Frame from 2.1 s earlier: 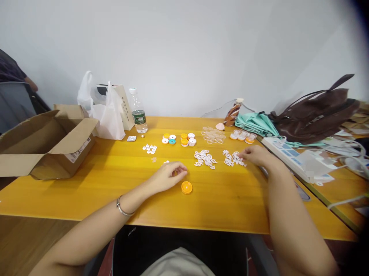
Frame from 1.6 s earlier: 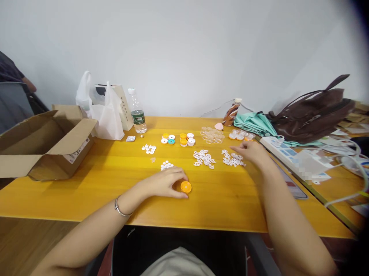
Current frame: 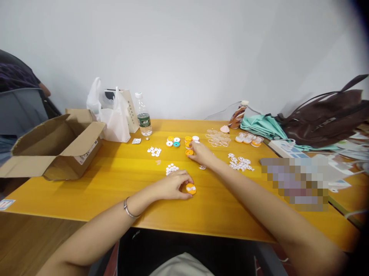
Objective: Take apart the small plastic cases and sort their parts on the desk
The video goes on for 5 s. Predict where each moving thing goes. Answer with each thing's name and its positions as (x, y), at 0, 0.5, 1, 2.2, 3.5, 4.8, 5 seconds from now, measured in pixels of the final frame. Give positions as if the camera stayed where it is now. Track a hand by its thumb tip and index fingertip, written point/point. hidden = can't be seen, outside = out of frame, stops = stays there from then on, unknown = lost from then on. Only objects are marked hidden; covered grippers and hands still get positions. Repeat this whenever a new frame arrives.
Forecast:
left hand: (191, 196)/(193, 186) (193, 198)/(191, 185) (191, 193)/(188, 189) (185, 186)/(185, 187) (193, 190)/(192, 187) (172, 165)/(171, 167) (172, 166)/(171, 168)
right hand: (189, 155)/(188, 148) (194, 184)/(193, 176) (190, 197)/(192, 187) (188, 195)/(192, 185) (189, 198)/(193, 185) (192, 193)/(191, 185) (192, 193)/(191, 185)

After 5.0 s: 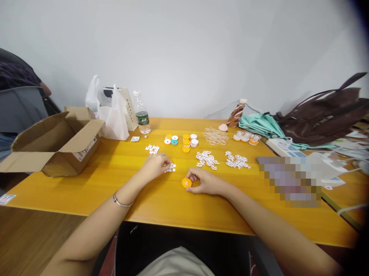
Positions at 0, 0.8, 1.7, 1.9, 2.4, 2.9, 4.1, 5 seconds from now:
orange round case base: (186, 182) (188, 184) (188, 184) (188, 184) (186, 183) (187, 183) (197, 150) (174, 140)
left hand: (170, 163)/(170, 165) (188, 184)/(187, 182) (187, 182)/(183, 182) (187, 182)/(182, 182) (172, 167)/(171, 168) (154, 159)/(152, 162) (186, 190)/(188, 181) (186, 186)/(188, 187)
right hand: (189, 189)/(188, 182) (187, 190)/(191, 182) (186, 190)/(192, 182) (187, 190)/(192, 182) (187, 190)/(189, 182) (188, 190)/(188, 181) (197, 155)/(197, 148) (172, 141)/(176, 138)

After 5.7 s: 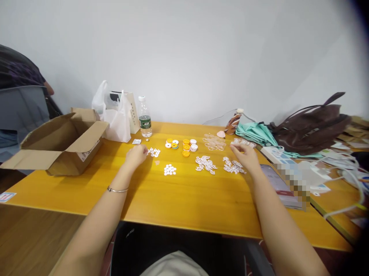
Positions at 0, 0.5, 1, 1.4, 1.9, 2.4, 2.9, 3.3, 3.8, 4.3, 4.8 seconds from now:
orange round case lid: hidden hidden hidden (212, 155) (188, 178) (187, 181) stops
left hand: (145, 153)/(147, 153) (147, 154)/(148, 151) (151, 151)/(150, 151) (166, 157)/(165, 155) (181, 184)/(180, 177) (188, 193)/(186, 181) (184, 193)/(187, 183) (187, 191)/(186, 179) stops
right hand: (231, 146)/(230, 146) (243, 150)/(246, 143) unknown

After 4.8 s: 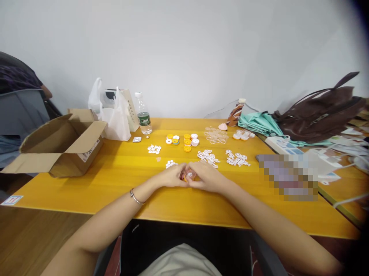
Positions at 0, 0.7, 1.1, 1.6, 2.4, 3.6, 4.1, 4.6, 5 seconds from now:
orange round case lid: (188, 177) (190, 179) (190, 177) (188, 174) (188, 177) (190, 188) stops
thin rubber band: (191, 176) (204, 136) hidden hidden hidden hidden hidden hidden hidden
left hand: (191, 185)/(188, 175) (192, 188)/(189, 176) (193, 183)/(191, 174) (191, 180)/(190, 171) (193, 183)/(185, 175) (193, 179)/(199, 173) (189, 174)/(196, 165) (189, 176)/(197, 168) (190, 179)/(197, 170)
right hand: (188, 177)/(188, 173) (203, 134)/(204, 131) (198, 139)/(197, 135) (193, 165)/(188, 163) (187, 176)/(186, 175) (192, 179)/(192, 182) (194, 171)/(191, 169) (195, 169)/(191, 170) (194, 172)/(188, 172)

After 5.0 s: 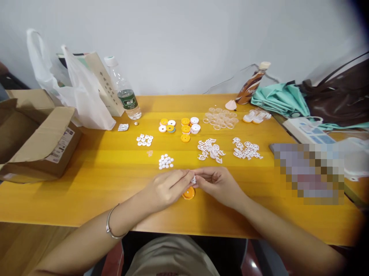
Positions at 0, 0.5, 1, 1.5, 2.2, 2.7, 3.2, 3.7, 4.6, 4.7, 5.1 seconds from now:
flat white plastic clip: (194, 180) (194, 178) (194, 165) (201, 148) hidden hidden hidden hidden hidden hidden hidden
flat white plastic clip: (192, 181) (191, 179) (184, 170) (180, 160) (190, 180) (189, 180) (191, 182) (190, 177) (181, 161) (182, 161) (184, 163)
left hand: (187, 185)/(195, 175) (189, 184)/(196, 174) (184, 176)/(189, 169) (180, 166)/(185, 154) (187, 181)/(187, 169) (188, 177)/(185, 186) (189, 179)/(187, 188) (187, 176)/(186, 186) (180, 161)/(181, 168) (181, 162)/(182, 169) (182, 165)/(183, 173)
right hand: (192, 180)/(184, 178) (192, 176)/(187, 175) (195, 162)/(193, 165) (203, 149)/(200, 146) (190, 183)/(185, 179) (189, 183)/(185, 181) (190, 180)/(189, 177) (191, 175)/(188, 169) (201, 149)/(201, 149) stops

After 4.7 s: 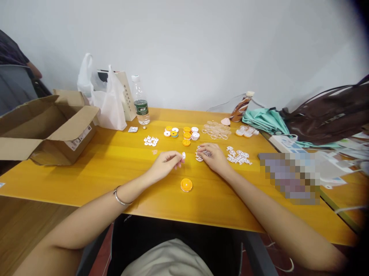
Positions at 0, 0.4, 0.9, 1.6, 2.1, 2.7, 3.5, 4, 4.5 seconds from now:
orange round case lid: (186, 185) (186, 185) (186, 185) (186, 185) (186, 184) (185, 166) (188, 141) stops
left hand: (183, 156)/(183, 163) (184, 158)/(184, 166) (189, 167)/(188, 177) (189, 171)/(187, 175) (189, 194)/(188, 181) (186, 171)/(187, 164) (188, 146)/(186, 143) (188, 184)/(185, 181) (185, 183)/(183, 180)
right hand: (198, 152)/(198, 153) (201, 150)/(200, 151) (200, 156)/(199, 155) (232, 152)/(240, 152) (196, 192)/(195, 175) (189, 186)/(189, 179) stops

